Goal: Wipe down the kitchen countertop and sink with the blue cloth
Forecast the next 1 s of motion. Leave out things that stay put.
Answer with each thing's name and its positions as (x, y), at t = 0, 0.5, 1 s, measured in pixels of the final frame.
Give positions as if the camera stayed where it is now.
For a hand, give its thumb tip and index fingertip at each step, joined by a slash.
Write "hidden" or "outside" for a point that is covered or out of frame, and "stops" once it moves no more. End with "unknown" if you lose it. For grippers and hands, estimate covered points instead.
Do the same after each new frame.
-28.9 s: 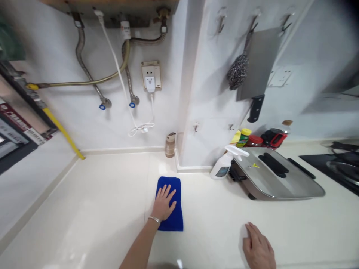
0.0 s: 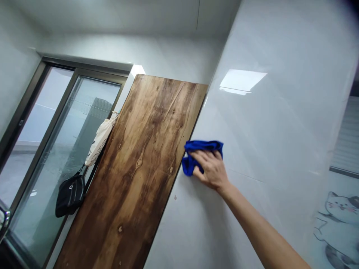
blue cleaning cloth: (201, 154) (219, 214) (256, 147)
right hand: (196, 167)/(189, 153) (229, 226)/(210, 212) (248, 158)/(244, 140)

